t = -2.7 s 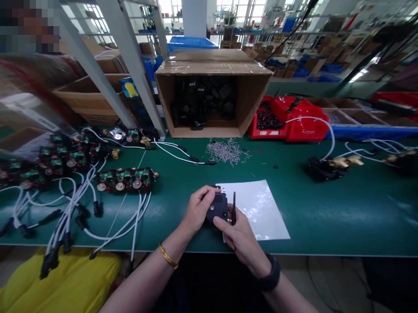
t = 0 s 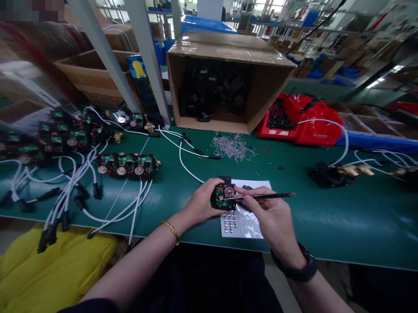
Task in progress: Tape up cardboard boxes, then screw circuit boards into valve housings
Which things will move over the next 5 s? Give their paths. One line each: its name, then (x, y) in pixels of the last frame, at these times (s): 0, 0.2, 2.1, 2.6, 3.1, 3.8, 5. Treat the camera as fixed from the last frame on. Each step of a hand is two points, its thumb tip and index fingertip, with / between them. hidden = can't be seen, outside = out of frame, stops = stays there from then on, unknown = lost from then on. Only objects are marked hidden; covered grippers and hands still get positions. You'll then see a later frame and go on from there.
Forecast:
black valve housing with brass fitting and white cable: (224, 197) (223, 197) (225, 198) (224, 197) (214, 197) (218, 198) (240, 198)
black plastic cover: (247, 189) (247, 189) (243, 198) (227, 197) (217, 196) (217, 202) hidden
black tweezers: (261, 197) (259, 196) (250, 186) (241, 193) (232, 200) (242, 199) (300, 172)
left hand: (230, 212)/(226, 184) (230, 211)/(226, 184) (231, 214)/(226, 183) (227, 206)/(228, 185) (221, 217)/(212, 183) (207, 193)/(202, 176) (263, 175)/(264, 173)
right hand: (244, 196)/(243, 193) (241, 197)/(240, 194) (245, 194)/(239, 182) (226, 202)/(228, 181) (217, 207)/(217, 198) (225, 209)/(225, 191) (286, 176)/(281, 177)

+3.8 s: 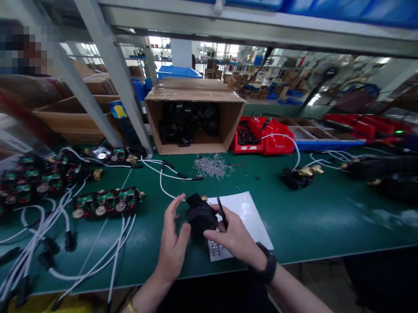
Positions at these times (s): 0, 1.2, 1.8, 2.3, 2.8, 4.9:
black valve housing with brass fitting and white cable: (201, 217) (223, 213) (223, 213) (222, 215) (221, 214) hidden
black tweezers: (222, 213) (266, 180) (237, 211) (223, 175) (255, 187) hidden
left hand: (190, 213)/(185, 197) (243, 187)/(242, 185) (204, 197)/(203, 195) (215, 204)/(214, 204) (215, 202)/(216, 204) (188, 181)/(185, 179)
right hand: (208, 226)/(207, 209) (256, 185)/(254, 187) (241, 214)/(234, 212) (220, 183)/(221, 183) (239, 191)/(238, 190) unknown

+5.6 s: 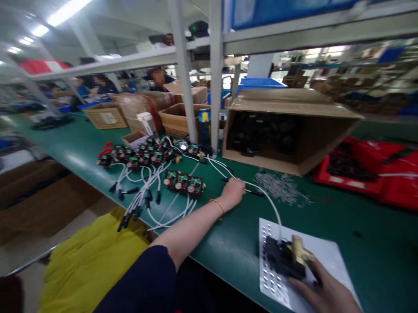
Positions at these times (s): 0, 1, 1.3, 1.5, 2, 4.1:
black valve housing with brass fitting and white cable: hidden (288, 261) (291, 268) (288, 266) (291, 265) (304, 271)
black tweezers: hidden (320, 293) (321, 304) (316, 301) (313, 297) hidden
left hand: (245, 193)/(245, 194) (266, 267)/(269, 269) (271, 277)/(275, 280) (269, 275)/(274, 276) (278, 274)/(276, 277) (277, 192)/(276, 192)

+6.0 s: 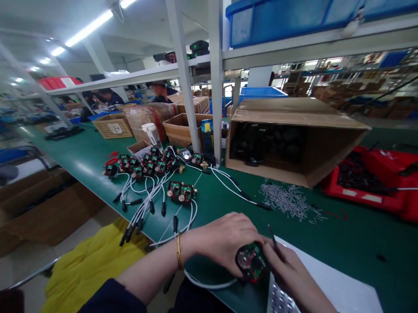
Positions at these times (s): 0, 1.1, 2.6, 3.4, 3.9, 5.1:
black tweezers: (276, 245) outside (351, 310) (352, 312) (318, 286) (313, 281)
black valve housing with brass fitting and white cable: (251, 262) (262, 247) (279, 288) (273, 263) (267, 260) (265, 259)
white sticker sheet: (320, 287) (319, 304) (319, 298) stops
left hand: (252, 279)/(270, 247) (269, 260)/(260, 236) outside/(283, 273) (280, 295)/(268, 247) (272, 286)/(261, 246) (274, 286)/(262, 245)
right hand: (264, 245)/(254, 239) (353, 294)/(317, 292) (317, 282)/(312, 285) (329, 294)/(329, 293) (303, 274)/(301, 274) (297, 270)/(296, 271)

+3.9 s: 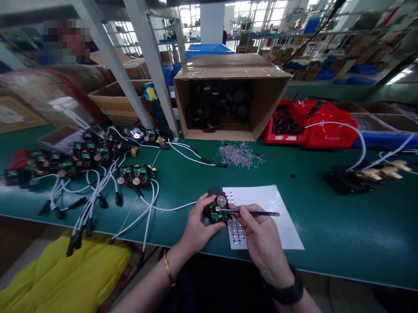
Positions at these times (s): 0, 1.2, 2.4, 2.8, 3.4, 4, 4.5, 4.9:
black tweezers: (251, 212) (249, 210) (228, 130) (226, 126) (263, 203) (244, 200) (235, 206) (233, 204)
black valve housing with brass fitting and white cable: (217, 209) (217, 208) (215, 199) (217, 202) (219, 204) (235, 213) (216, 204) (215, 207)
black plastic cover: hidden hidden hidden (219, 127) (261, 211) (238, 211) (218, 203) (215, 204)
left hand: (224, 225)/(214, 199) (225, 225)/(214, 198) (217, 214)/(215, 195) (216, 210)/(206, 184) (225, 216)/(213, 190) (237, 225)/(233, 197) (216, 211)/(215, 189) (210, 190)/(215, 190)
right hand: (242, 208)/(242, 208) (238, 207)/(238, 207) (227, 135)/(223, 131) (223, 127)/(223, 132) (257, 211)/(259, 195) (238, 212)/(235, 195) (219, 218)/(220, 204) (217, 210)/(218, 203)

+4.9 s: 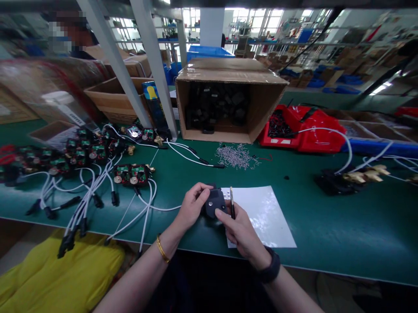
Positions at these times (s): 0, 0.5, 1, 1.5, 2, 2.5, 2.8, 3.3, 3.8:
black tweezers: (232, 203) (237, 206) (257, 161) (266, 178) (258, 195) (253, 204) (242, 212) (253, 164) (252, 164)
black valve housing with brass fitting and white cable: (215, 206) (224, 201) (232, 204) (232, 204) (232, 204) (232, 204) (227, 204) stops
left hand: (211, 190)/(214, 190) (229, 213)/(223, 196) (212, 189)/(218, 169) (229, 163)/(228, 165) (225, 167)/(225, 161) (228, 174)/(229, 176) (219, 186)/(220, 185) (211, 183)/(206, 189) (220, 194)/(218, 198)
right hand: (217, 210)/(218, 203) (240, 215)/(229, 206) (255, 167)/(255, 167) (255, 182)/(253, 180) (248, 197)/(245, 196) (253, 207)/(243, 197) (242, 221)/(240, 196) (249, 169)/(250, 167) (252, 169)/(253, 170)

